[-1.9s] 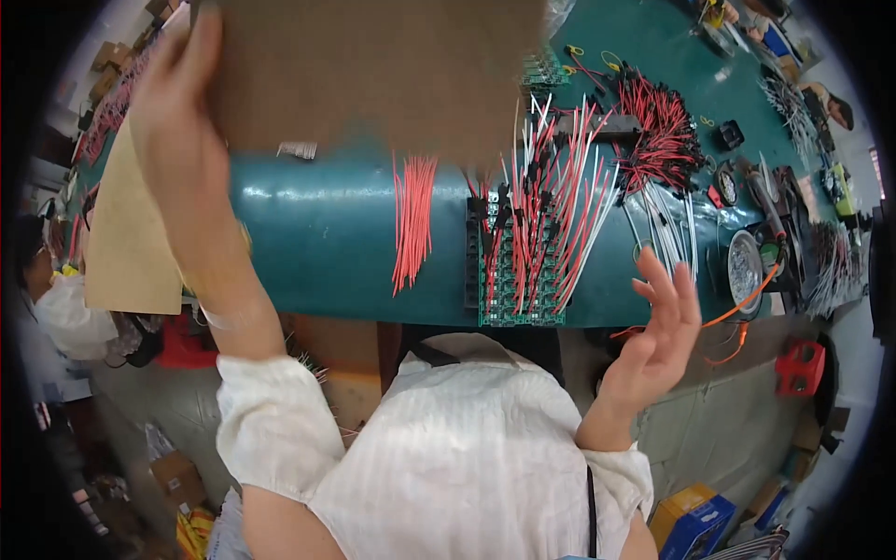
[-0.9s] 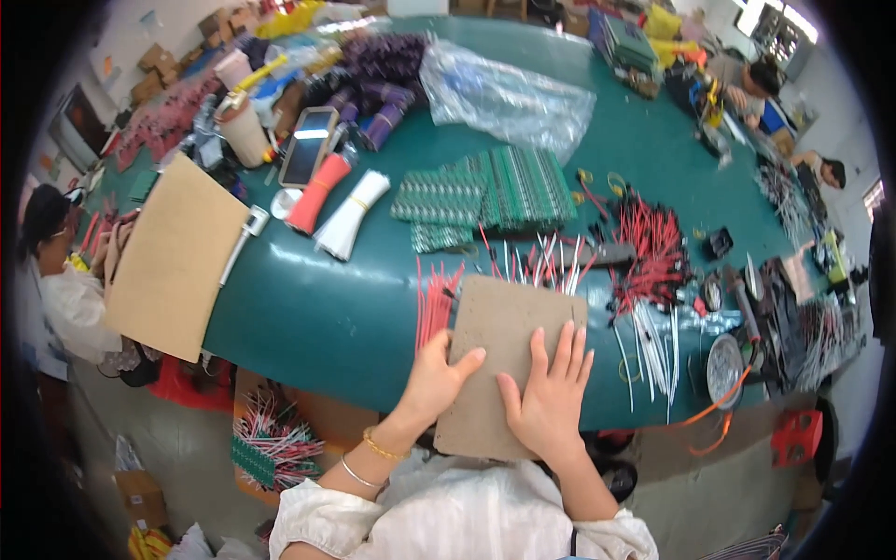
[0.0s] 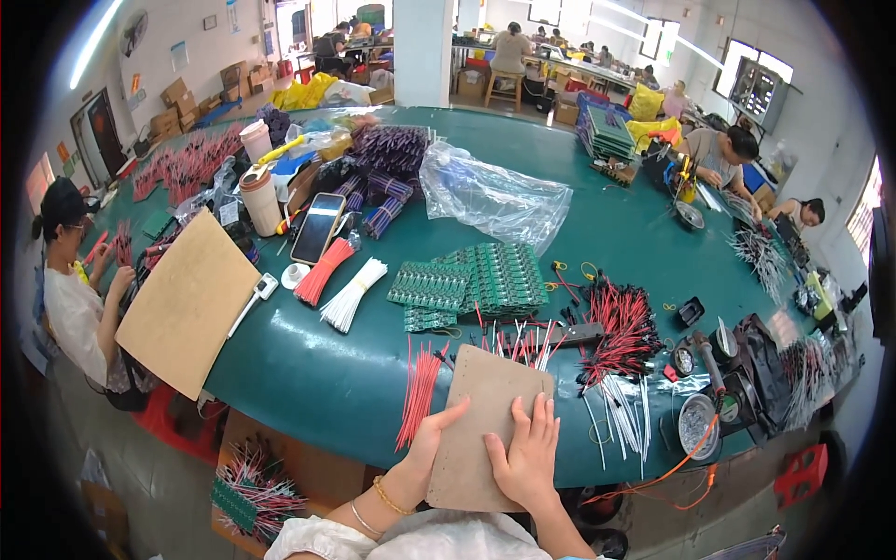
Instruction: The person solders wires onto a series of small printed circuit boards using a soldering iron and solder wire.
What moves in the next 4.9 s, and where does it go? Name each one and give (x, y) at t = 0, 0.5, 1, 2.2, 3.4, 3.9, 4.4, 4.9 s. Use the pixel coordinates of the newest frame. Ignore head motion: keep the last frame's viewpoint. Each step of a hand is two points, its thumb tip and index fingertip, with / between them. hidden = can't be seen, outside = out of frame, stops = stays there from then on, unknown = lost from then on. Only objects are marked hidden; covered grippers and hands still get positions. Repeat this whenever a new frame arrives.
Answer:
brown cardboard sheet: (490, 428) (490, 434) (536, 449) (466, 454) (466, 450) stops
green circuit board panel with red and white wires: hidden hidden (514, 393) (479, 447) (476, 439) stops
dark metal bar: (571, 335) (571, 335) hidden (578, 336) (556, 389) stops
left hand: (466, 400)/(491, 405) (466, 420)/(486, 419) (514, 484)/(543, 386) (502, 487)/(524, 450) (511, 500)/(517, 434) (486, 550)/(495, 532) (202, 542)/(212, 533) (466, 538)/(478, 532)
right hand: (488, 439)/(521, 402) (485, 445)/(522, 405) (530, 486)/(529, 405) (580, 350)/(570, 330) (569, 526)/(574, 525) (500, 526)/(500, 515) (642, 554)/(638, 550) (557, 505)/(559, 496)

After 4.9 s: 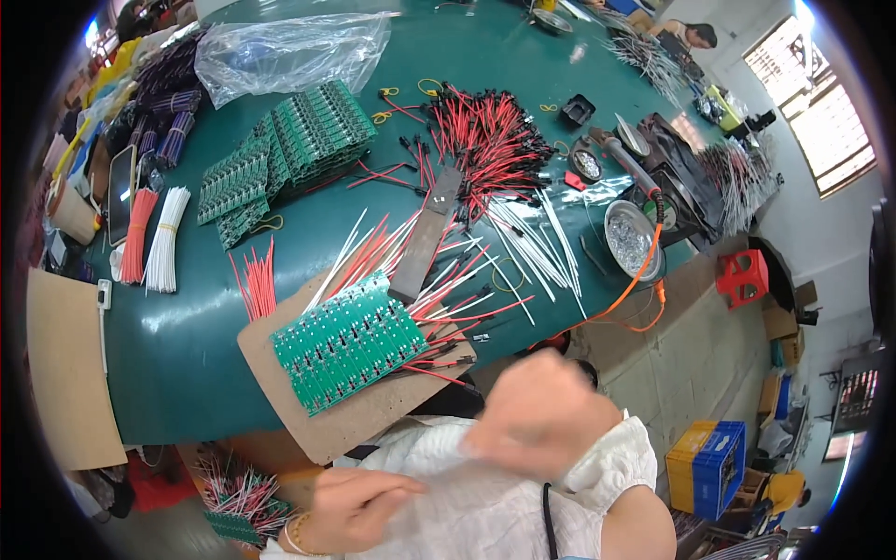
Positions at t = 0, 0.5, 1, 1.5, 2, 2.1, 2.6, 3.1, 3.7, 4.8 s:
soldering iron: (629, 164) (633, 151) (564, 400) (526, 392) (527, 393) (542, 396) (509, 360) (503, 353) (488, 350) (499, 349)
thin solder wire: (445, 473) (282, 383) (405, 389) (415, 393) (408, 386) (384, 382) (400, 353) (399, 342) (395, 329) (399, 322)
left hand: (399, 498)/(411, 481) (270, 450)/(270, 436) (374, 417)/(365, 410) (377, 429)/(370, 417) (370, 418)/(366, 403) (358, 411)/(352, 397) (369, 381)/(365, 367) (370, 372)/(365, 358) (365, 357)/(365, 340) (371, 355)/(373, 330)
right hand: (491, 421)/(489, 405) (631, 149)/(622, 152) (586, 397)/(602, 384) (536, 394)/(556, 387) (539, 396)/(559, 388) (554, 396)/(570, 388) (518, 359)/(538, 354) (518, 352)/(537, 345) (500, 353)/(521, 348) (499, 360)/(535, 337)

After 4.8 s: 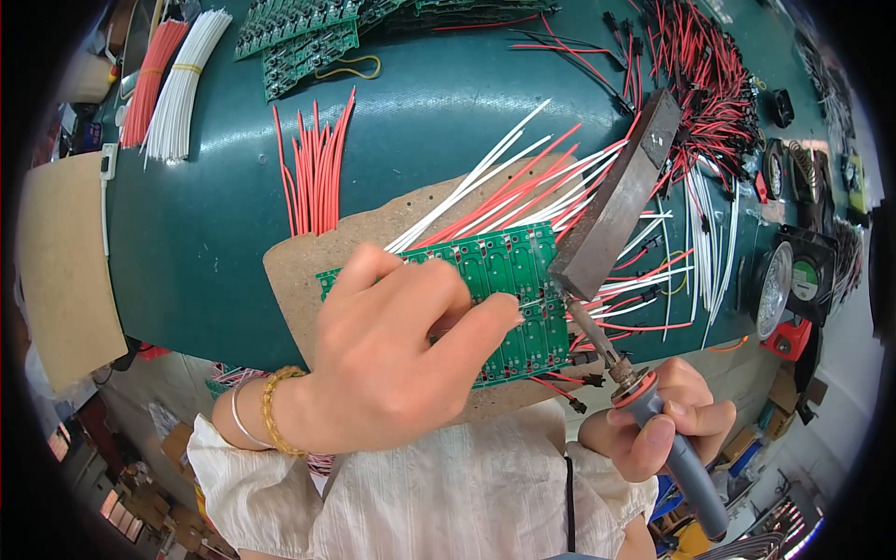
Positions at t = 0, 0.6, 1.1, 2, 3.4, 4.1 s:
soldering iron: (645, 402) (722, 228) (703, 199) (780, 290) (627, 376) (626, 412)
thin solder wire: (535, 302) (516, 244) (522, 246) (480, 258) hidden hidden
left hand: (472, 328)/(496, 310) (464, 254)/(465, 258) (471, 252)/(478, 259) (433, 277)/(438, 267) (469, 272)/(471, 275) (479, 315)/(487, 313)
right hand: (642, 424)/(684, 403) (746, 208)/(749, 199) (728, 173)/(727, 163) (811, 288)/(804, 274) (622, 386)/(662, 380) (635, 438)/(660, 417)

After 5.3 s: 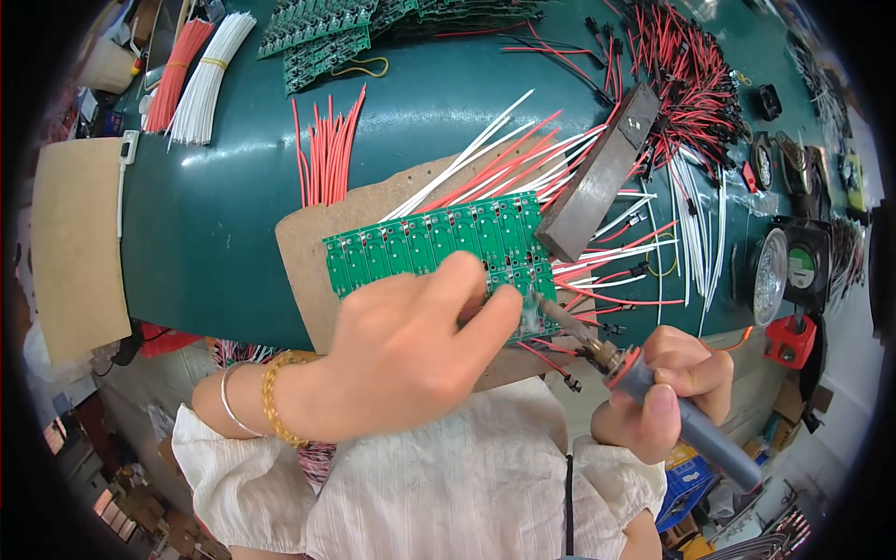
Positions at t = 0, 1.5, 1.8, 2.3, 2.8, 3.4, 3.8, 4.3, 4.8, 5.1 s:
soldering iron: (638, 381) (596, 439) (612, 410) (594, 373) (612, 379) (647, 387) (599, 316) (641, 327) (634, 313) (597, 315)
thin solder wire: (526, 301) (505, 335) (492, 289) (500, 272) (503, 283) (468, 286) (490, 223) (482, 222) (473, 221) (468, 221)
left hand: (475, 318)/(487, 307) (449, 351)/(470, 342) (448, 301)/(456, 294) (452, 288)/(462, 275) (457, 297)/(467, 288) (428, 305)/(442, 290) (452, 237)/(457, 227) (427, 250)/(436, 242) (434, 230)/(439, 223) (431, 235)/(434, 225)
right hand: (663, 390)/(670, 380) (618, 455)/(632, 441) (635, 428)/(649, 415) (620, 396)/(637, 382) (640, 382)/(653, 382) (673, 400)/(676, 390) (632, 319)/(649, 326) (653, 330)/(676, 319) (647, 315)/(681, 306) (602, 331)/(645, 311)

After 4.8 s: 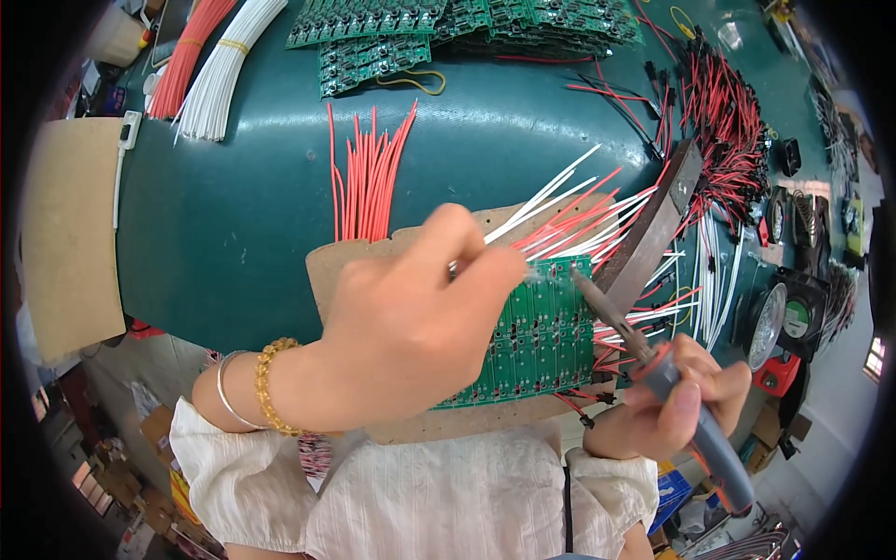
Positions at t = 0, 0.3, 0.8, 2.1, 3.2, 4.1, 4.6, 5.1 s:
soldering iron: (659, 375) (629, 376) (638, 388) (611, 437) (603, 489) (601, 474) (610, 469) (626, 472)
thin solder wire: (526, 275) (521, 275) hidden (527, 344) (505, 395) (495, 369) (502, 374) (491, 382)
left hand: (483, 279)/(494, 278) (478, 282)/(487, 277) (461, 321)/(477, 315) (477, 353)/(498, 349) (466, 404)/(472, 403) (453, 372)/(461, 374) (455, 378)/(475, 375) (445, 388)/(464, 390)
right hand: (672, 381)/(699, 372) (633, 392)/(671, 377) (660, 401)/(687, 382) (627, 451)/(645, 442) (619, 508)/(629, 490) (628, 497)/(632, 482) (633, 478)/(645, 463) (646, 487)/(656, 468)

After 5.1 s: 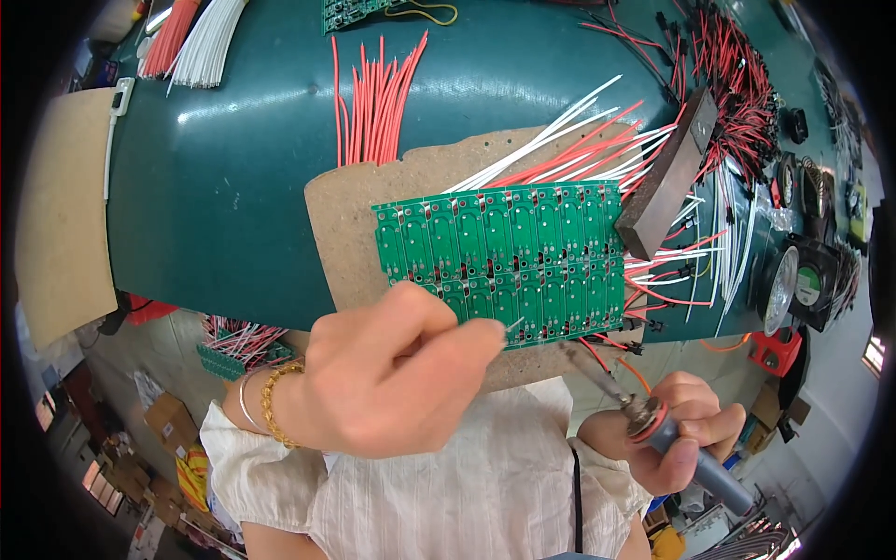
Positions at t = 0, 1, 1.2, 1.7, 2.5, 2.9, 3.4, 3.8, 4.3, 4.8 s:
soldering iron: (659, 431) (614, 395) (628, 393) (685, 382) (652, 327) (655, 339) (634, 329) (647, 399) (595, 398) (623, 390)
thin solder wire: (514, 326) hidden hidden (509, 279) (495, 238) (488, 219) (492, 258) (494, 289) hidden hidden
left hand: (460, 337)/(484, 334) (480, 290)/(512, 273) (477, 296)/(514, 279) (455, 295)/(477, 279) (476, 238)/(490, 228) (439, 233)/(446, 223) (452, 253)/(464, 242) (450, 296)/(452, 289) (458, 298)/(480, 284) (462, 304)/(480, 294)
right hand: (684, 446)/(690, 426) (619, 418)/(656, 407) (642, 409)/(673, 398) (692, 397)/(716, 373) (661, 343)/(696, 329) (667, 356)/(702, 334) (637, 344)/(678, 325) (676, 419)/(686, 400) (601, 422)/(637, 402) (650, 403)/(665, 388)

